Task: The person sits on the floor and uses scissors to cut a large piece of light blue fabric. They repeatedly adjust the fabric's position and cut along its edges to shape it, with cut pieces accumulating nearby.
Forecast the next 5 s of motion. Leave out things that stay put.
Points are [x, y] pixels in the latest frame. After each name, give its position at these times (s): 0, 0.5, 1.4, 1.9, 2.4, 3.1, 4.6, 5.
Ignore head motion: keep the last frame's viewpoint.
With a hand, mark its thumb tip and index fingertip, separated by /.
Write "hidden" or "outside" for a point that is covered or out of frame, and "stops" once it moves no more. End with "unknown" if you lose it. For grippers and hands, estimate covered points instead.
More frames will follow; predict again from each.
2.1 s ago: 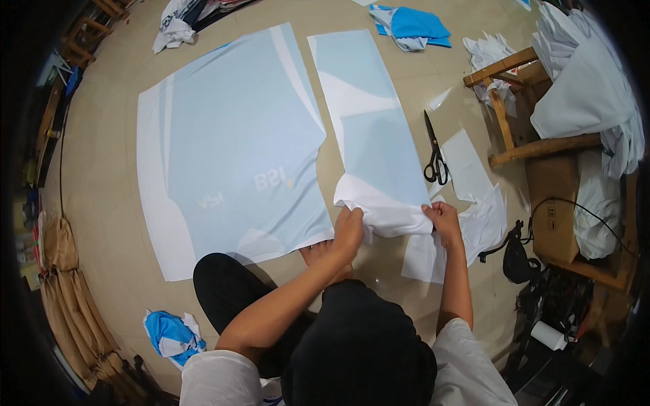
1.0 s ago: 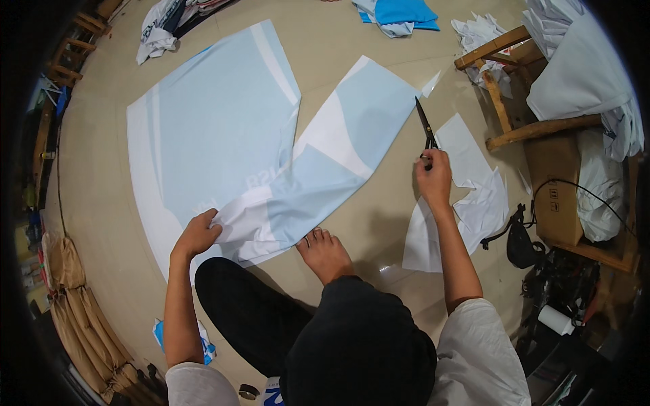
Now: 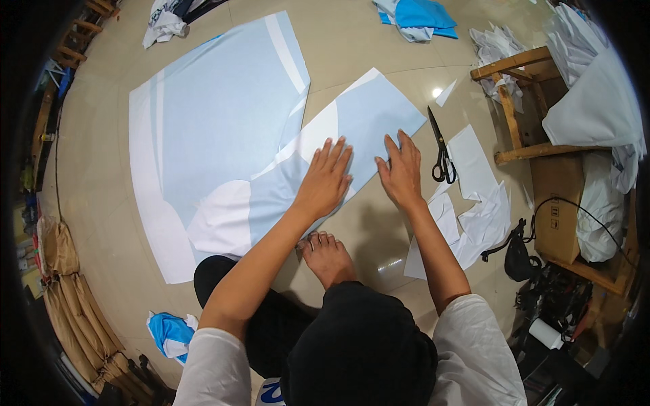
black scissors: [441, 150] [441, 150] [438, 169] [391, 226] [378, 216] [376, 214] [368, 210] [366, 211]
long light blue and white fabric strip: [300, 178] [299, 179] [291, 187] stops
left hand: [349, 176]/[350, 148] [345, 167]/[331, 140] [335, 167]/[321, 141] [335, 165]/[321, 141] stops
right hand: [380, 160]/[389, 137] [369, 161]/[383, 136] [429, 190]/[431, 193] [393, 242]/[407, 249] [388, 234]/[398, 239] [386, 232]/[397, 238] [373, 228]/[386, 237] [371, 231]/[383, 240]

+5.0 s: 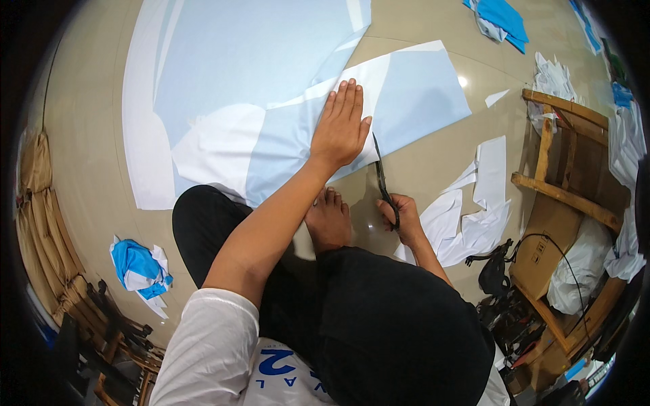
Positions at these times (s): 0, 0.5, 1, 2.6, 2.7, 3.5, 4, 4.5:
black scissors: [383, 181] [378, 173] [372, 174] [365, 153] [365, 151] [366, 144] [372, 132] [373, 126]
right hand: [377, 200]/[385, 214] [370, 190]/[376, 205] [364, 190]/[368, 204] [353, 165]/[353, 183] [354, 163]/[354, 181] [355, 156]/[354, 168] [361, 143]/[359, 158] [362, 136]/[360, 154]

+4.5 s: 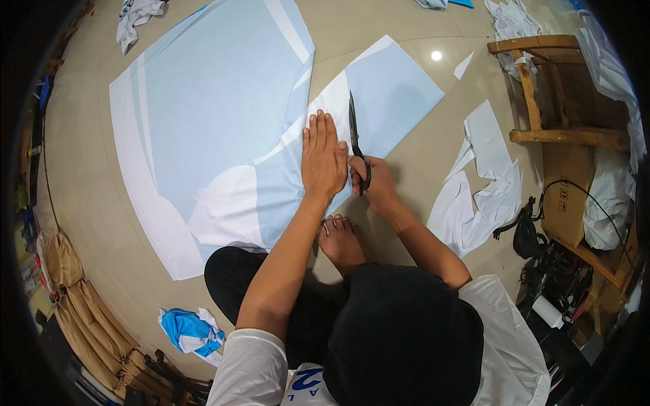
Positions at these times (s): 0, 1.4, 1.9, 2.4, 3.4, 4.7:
black scissors: [355, 144] [360, 121] [361, 118] [363, 109] [390, 143] [409, 231]
long light blue and white fabric strip: [296, 167] [296, 167] [296, 167] [296, 167] [242, 198] [254, 200]
small light blue sleeve-shaped fabric piece: hidden hidden hidden hidden [378, 140] [352, 141]
left hand: [343, 140]/[327, 116] [345, 141]/[327, 115] [346, 141]/[328, 115] [346, 142]/[329, 116] [315, 168]/[301, 140] [380, 169]/[378, 135]
right hand: [348, 157]/[353, 174] [355, 133]/[362, 148] [356, 129]/[364, 142] [360, 122]/[370, 133] [374, 158]/[379, 172] [406, 251]/[415, 259]

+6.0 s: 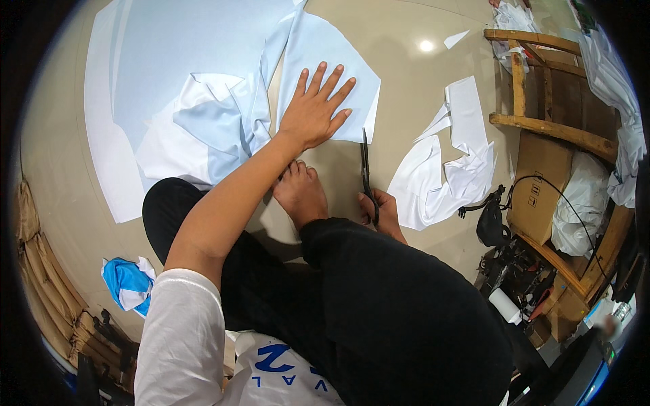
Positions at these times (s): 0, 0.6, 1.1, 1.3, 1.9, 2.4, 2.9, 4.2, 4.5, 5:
black scissors: [367, 180] [366, 178] [365, 177] [364, 173] [364, 172] [361, 172] [356, 171] [358, 162] [359, 153] [359, 147]
right hand: [358, 194]/[362, 205] [358, 194]/[362, 204] [357, 193]/[361, 204] [356, 190]/[360, 201] [356, 189]/[359, 200] [354, 190]/[357, 201] [345, 190]/[347, 201] [346, 178]/[347, 191] [348, 168]/[349, 182] [348, 163]/[350, 178]

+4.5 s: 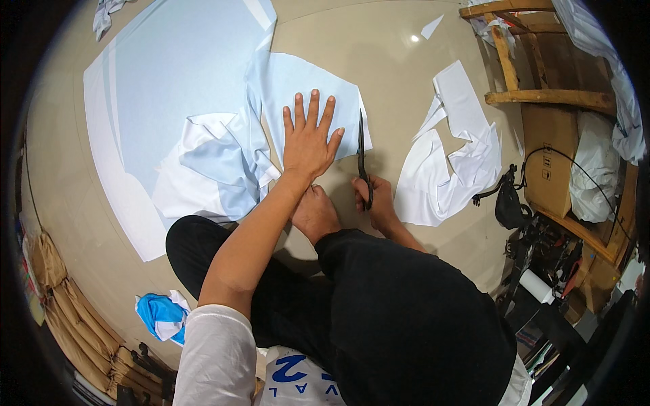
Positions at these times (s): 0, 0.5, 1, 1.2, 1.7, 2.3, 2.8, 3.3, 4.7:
black scissors: [362, 161] [359, 155] [357, 151] [357, 144] [356, 142] [355, 134] [377, 144] [409, 187] [380, 228]
small light blue sleeve-shaped fabric piece: [313, 106] [313, 106] [313, 106] [313, 106] [313, 106] [313, 106] [313, 106] outside outside
right hand: [353, 178]/[357, 192] [352, 173]/[357, 187] [351, 169]/[355, 182] [352, 163]/[356, 175] [351, 158]/[356, 172] [350, 152]/[355, 163] [369, 168]/[377, 181] [393, 202]/[391, 211] [282, 189]/[295, 176]

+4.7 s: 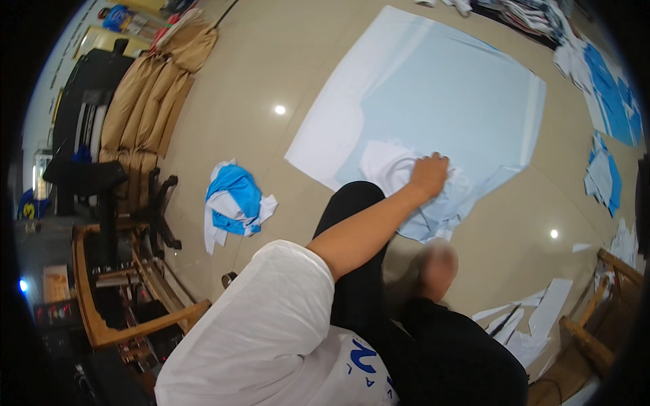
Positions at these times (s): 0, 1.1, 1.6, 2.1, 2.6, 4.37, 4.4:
black scissors: [505, 322] [520, 326] stops
long light blue and white fabric strip: [418, 188] [479, 224] [485, 235] [490, 246] [539, 213] [519, 230] [520, 230]
left hand: [447, 176]/[443, 165] [458, 204]/[459, 184] [460, 195]/[446, 186] [463, 204]/[452, 201] [512, 155]/[503, 147] [484, 230]/[500, 206] [489, 235]/[505, 211]
right hand: [429, 245]/[439, 247] [503, 242]/[514, 238] [510, 278]/[514, 279] [511, 285]/[510, 275] [578, 251]/[578, 247] [554, 262]/[563, 260] [553, 258]/[562, 255]

